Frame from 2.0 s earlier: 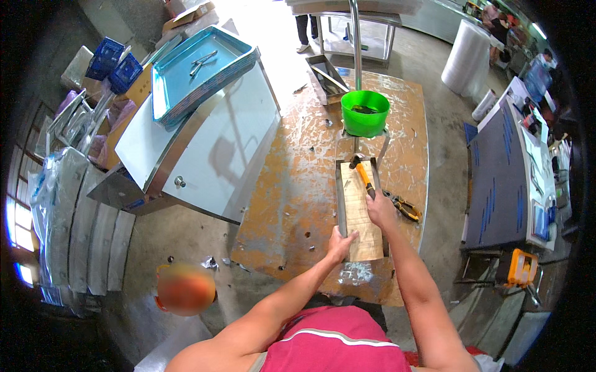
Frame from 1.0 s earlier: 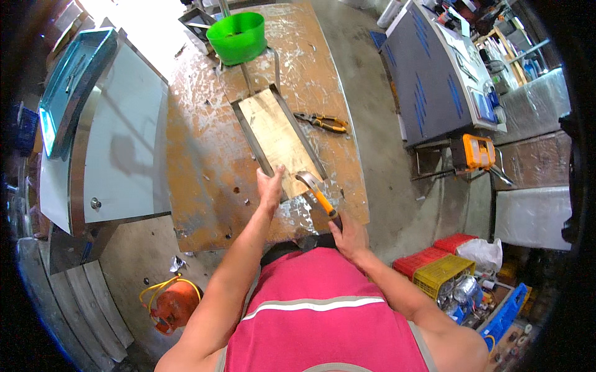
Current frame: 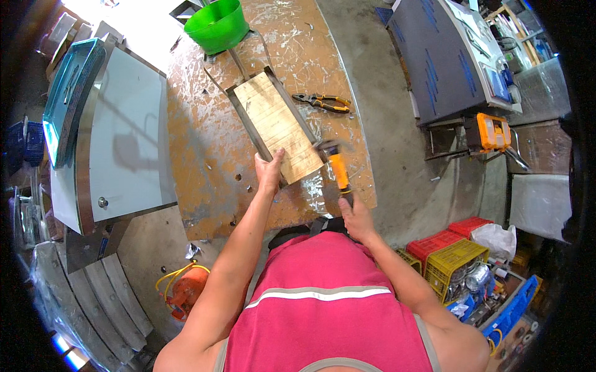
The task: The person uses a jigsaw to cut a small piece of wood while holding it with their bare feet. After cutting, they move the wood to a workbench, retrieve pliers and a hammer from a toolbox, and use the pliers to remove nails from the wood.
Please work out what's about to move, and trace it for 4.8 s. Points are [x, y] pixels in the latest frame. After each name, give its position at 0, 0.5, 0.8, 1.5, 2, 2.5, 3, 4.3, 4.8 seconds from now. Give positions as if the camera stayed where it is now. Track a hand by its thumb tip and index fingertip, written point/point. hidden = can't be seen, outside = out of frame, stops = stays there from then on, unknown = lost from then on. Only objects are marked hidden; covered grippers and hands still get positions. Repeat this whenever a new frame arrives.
claw hammer with yellow and black handle: [341, 177] [376, 174] [399, 156] [401, 144] [382, 162] [357, 171] [377, 159] [332, 175] [369, 160]
yellow and black pliers: [324, 102] [324, 102] [318, 99] [348, 112] [299, 141] [315, 115] [312, 132] [301, 147] [279, 118]
left hand: [282, 149]/[270, 149] [309, 152]/[293, 141] [345, 116]/[346, 104] [355, 129]/[340, 103] [302, 153]/[284, 123] [317, 127]/[305, 97] [312, 143]/[298, 112] [297, 158]/[286, 131] [274, 128]/[257, 100]
right hand: [341, 199]/[344, 199] [373, 192]/[373, 196] [394, 177]/[395, 178] [396, 164]/[396, 165] [373, 183]/[374, 184] [355, 188]/[353, 195] [376, 170]/[365, 175] [337, 191]/[332, 196] [367, 173]/[359, 179]

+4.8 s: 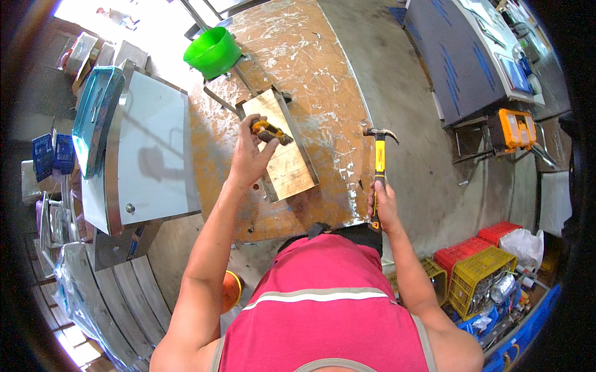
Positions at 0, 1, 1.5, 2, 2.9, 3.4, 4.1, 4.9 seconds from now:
claw hammer with yellow and black handle: [380, 167] [356, 179] [363, 183] [363, 187] [358, 192] [353, 190] [374, 184] [275, 151]
yellow and black pliers: [271, 133] [247, 209] stops
metal stand with wooden base board and green bowl: [277, 146] [277, 146] [287, 141] [287, 141] [287, 141] [285, 142] [286, 143] [285, 136]
left hand: [277, 141]/[259, 115] [257, 176]/[238, 172] [299, 167]/[286, 173] [300, 166]/[289, 170] [298, 166]/[288, 169] [297, 166]/[286, 168] [297, 170]/[287, 172] [300, 165]/[294, 168]
right hand: [377, 181]/[371, 187] [355, 197]/[357, 204] [361, 203]/[361, 209] [365, 206]/[366, 212] [357, 212]/[360, 214] [355, 209]/[359, 217] [370, 205]/[368, 212] [293, 172]/[288, 152]

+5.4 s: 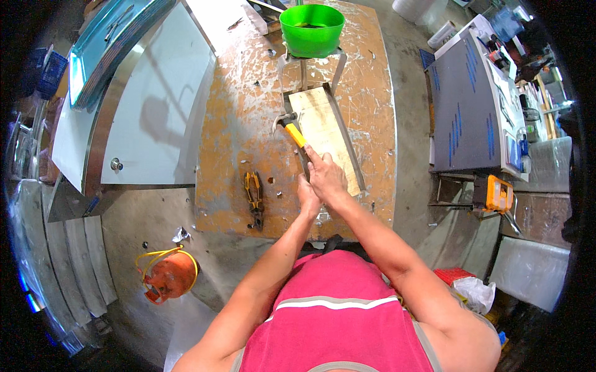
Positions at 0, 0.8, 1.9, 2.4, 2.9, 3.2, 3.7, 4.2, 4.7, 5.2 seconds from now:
claw hammer with yellow and black handle: [300, 141] [300, 140] [384, 196] [381, 192] [384, 198] [384, 198] [384, 198] [380, 194] [381, 200] [400, 213]
yellow and black pliers: [254, 198] [254, 198] [254, 198] [254, 198] [254, 198] [254, 198] [254, 198] [255, 199] [248, 198] [388, 243]
left hand: [321, 174]/[313, 175] [322, 173]/[314, 175] [299, 205]/[344, 186] [313, 203]/[360, 191] [317, 202]/[358, 181] [320, 202]/[360, 177] [320, 200]/[360, 179] [251, 189]/[243, 186] [258, 190]/[240, 171] [380, 246]/[386, 218]
right hand: [308, 166]/[305, 146] [308, 163]/[305, 142] [383, 219]/[393, 207] [368, 211]/[388, 190] [326, 201]/[363, 169] [323, 201]/[359, 167] [335, 196]/[361, 167] [374, 223]/[386, 211] [374, 218]/[381, 207] [401, 257]/[402, 250]

